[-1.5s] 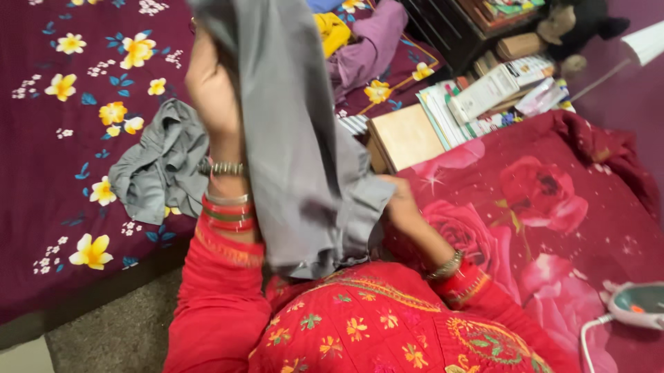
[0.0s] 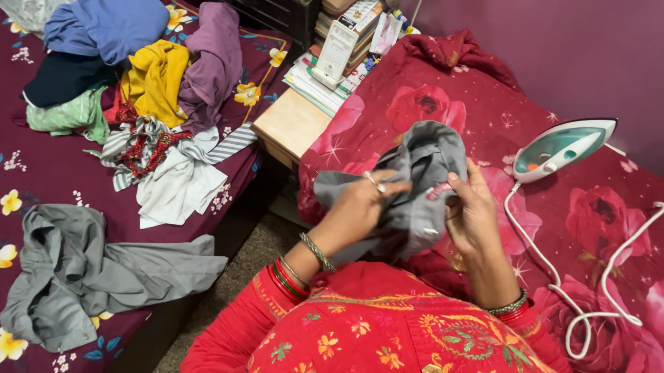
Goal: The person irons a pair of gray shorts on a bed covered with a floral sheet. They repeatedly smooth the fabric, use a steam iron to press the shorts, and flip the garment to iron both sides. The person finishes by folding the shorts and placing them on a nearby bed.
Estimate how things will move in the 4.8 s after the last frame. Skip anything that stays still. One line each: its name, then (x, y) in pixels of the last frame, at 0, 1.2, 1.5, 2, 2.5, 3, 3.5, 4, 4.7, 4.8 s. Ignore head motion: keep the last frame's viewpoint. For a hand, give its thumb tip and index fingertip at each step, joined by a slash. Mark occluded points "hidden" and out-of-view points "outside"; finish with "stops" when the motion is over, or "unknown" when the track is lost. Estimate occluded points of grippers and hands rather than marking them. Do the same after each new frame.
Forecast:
gray pleated shorts (skirt-like): (410, 197) (435, 172) (442, 176) (434, 333) (537, 286) (483, 164) (447, 107) (425, 134) (414, 136) (422, 148)
teal and white steam iron: (560, 148) (560, 148) (560, 148) (560, 148) (560, 148) (560, 148) (560, 148) (555, 155) outside outside
left hand: (379, 203)/(404, 186) (358, 109)/(371, 96) (374, 126)/(376, 109) (332, 286)/(408, 218) (496, 283)/(503, 251) (479, 102)/(483, 91) (467, 169)/(471, 166) (479, 189)/(488, 167) (490, 180)/(489, 178) (504, 192)/(503, 191)
right hand: (451, 174)/(454, 153) (541, 167)/(544, 163) (570, 188)/(580, 173) outside outside (651, 75)/(634, 64) (546, 174)/(551, 169) (516, 174)/(529, 175) (663, 263)/outside outside

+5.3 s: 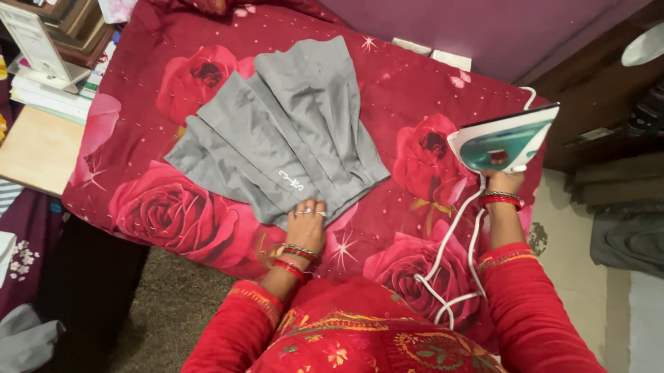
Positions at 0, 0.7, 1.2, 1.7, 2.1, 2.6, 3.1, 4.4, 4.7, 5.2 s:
gray pleated shorts (skirt-like): (282, 133) (276, 138) (376, 182) (269, 78) (295, 158) stops
teal and white steam iron: (501, 143) (476, 137) stops
left hand: (318, 222)/(322, 203) (301, 245)/(300, 235) (194, 237)/(200, 212) (40, 147)/(1, 114) (384, 304)/(389, 267) outside/(539, 351) (610, 329)/(612, 279) outside/(649, 215) outside/(647, 207) (603, 235)/(591, 211)
right hand: (484, 169)/(499, 159) (362, 175)/(366, 178) (489, 127)/(528, 103) outside (433, 185)/(433, 171) (522, 259)/(512, 249) outside/(663, 145) outside (646, 60)/outside (550, 205)/(541, 196)

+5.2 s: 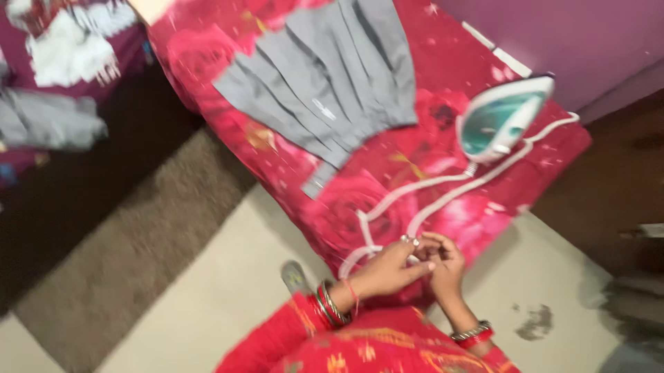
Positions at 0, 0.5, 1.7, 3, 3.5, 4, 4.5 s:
gray pleated shorts (skirt-like): (327, 83) (261, 75) (255, 111) (263, 126) (271, 132) (272, 139) (281, 151)
left hand: (430, 269)/(436, 247) (297, 184)/(305, 161) (257, 92)/(266, 85) (261, 106)/(267, 103) (255, 102)/(264, 101) (293, 113)/(309, 89) (292, 95)/(303, 64)
right hand: (429, 247)/(426, 237) (351, 171)/(349, 165) (241, 181)/(261, 157) (283, 144)/(282, 137) (283, 150)/(278, 140) (304, 144)/(321, 131) (290, 164)/(314, 148)

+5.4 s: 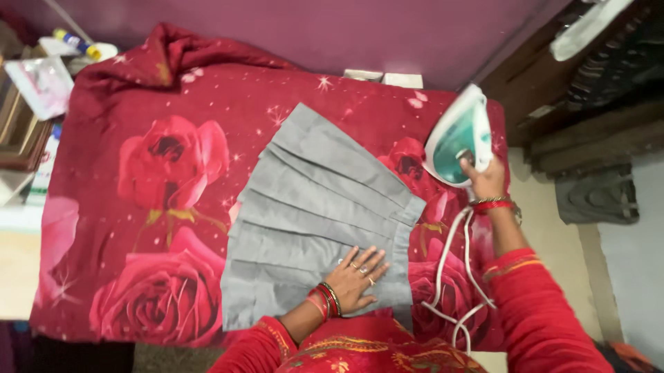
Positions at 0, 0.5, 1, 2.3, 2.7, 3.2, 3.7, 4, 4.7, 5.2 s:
gray pleated shorts (skirt-like): (316, 223) (316, 223) (316, 223) (316, 223) (316, 223) (316, 223) (309, 230) (308, 230) (291, 241) (291, 241)
teal and white steam iron: (460, 138) (372, 180) (294, 138) (325, 192) (277, 181) (306, 226) (373, 243) (382, 252) (324, 290) (274, 289)
left hand: (376, 297)/(385, 257) (377, 313)/(375, 265) (376, 310)/(373, 263) (205, 273)/(190, 252) (204, 259)/(191, 242) (277, 297)/(264, 274) (258, 211)/(248, 216) (254, 233)/(231, 227) (195, 282)/(178, 279) (212, 299)/(221, 313)
right hand: (460, 161)/(465, 156) (366, 169)/(384, 161) (283, 125)/(302, 117) (321, 185)/(339, 173) (267, 175)/(284, 166) (299, 221)/(314, 206) (373, 236)/(384, 237) (386, 249)/(396, 249) (326, 292)/(336, 280) (266, 286)/(283, 270)

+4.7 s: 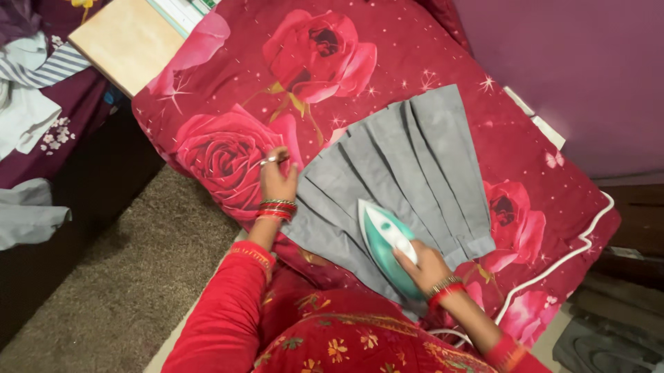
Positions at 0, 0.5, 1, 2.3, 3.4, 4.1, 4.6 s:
gray pleated shorts (skirt-like): (389, 192) (389, 192) (397, 203) (374, 201) (376, 197) (380, 217) (395, 219)
teal and white steam iron: (392, 249) (353, 216) (411, 306) (399, 320) (440, 320) (441, 329) (453, 342)
left hand: (295, 164)/(287, 151) (300, 187)/(295, 202) (313, 210)/(307, 201) (279, 202)/(273, 198) (292, 192)/(287, 174) (300, 246)/(302, 222) (318, 249)/(326, 234)
right hand: (395, 251)/(403, 249) (351, 209)/(366, 208) (410, 307)/(424, 302) (403, 323)/(413, 322) (449, 319)/(458, 333) (446, 326)/(457, 336) (458, 340)/(467, 345)

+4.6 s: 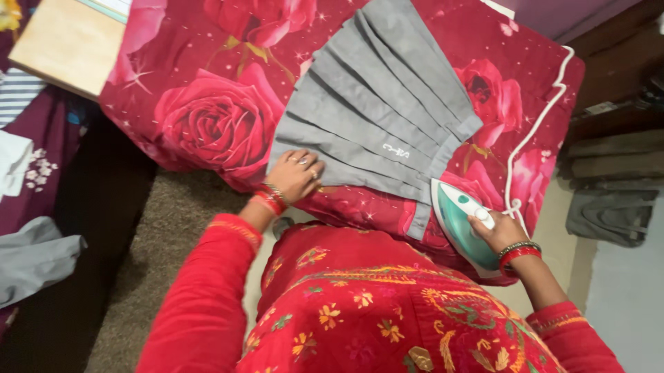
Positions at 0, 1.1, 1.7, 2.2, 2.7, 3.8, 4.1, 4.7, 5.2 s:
gray pleated shorts (skirt-like): (373, 114) (372, 107) (350, 112) stops
teal and white steam iron: (467, 225) (407, 204) (308, 182) (320, 201) (271, 161) (356, 174) (312, 152) (338, 169) (290, 147)
left hand: (316, 183)/(318, 166) (286, 135)/(277, 142) (223, 170)/(212, 167) (230, 152)/(224, 143) (194, 126)/(214, 135) (269, 139)/(259, 144) (247, 151)/(241, 148) (249, 156)/(225, 128) (237, 154)/(206, 128)
right hand: (470, 220)/(480, 224) (414, 205)/(421, 202) (309, 181)/(324, 174) (317, 201)/(334, 192) (261, 151)/(279, 146) (354, 170)/(368, 163) (307, 145)/(322, 137) (336, 167)/(349, 156) (285, 140)/(301, 131)

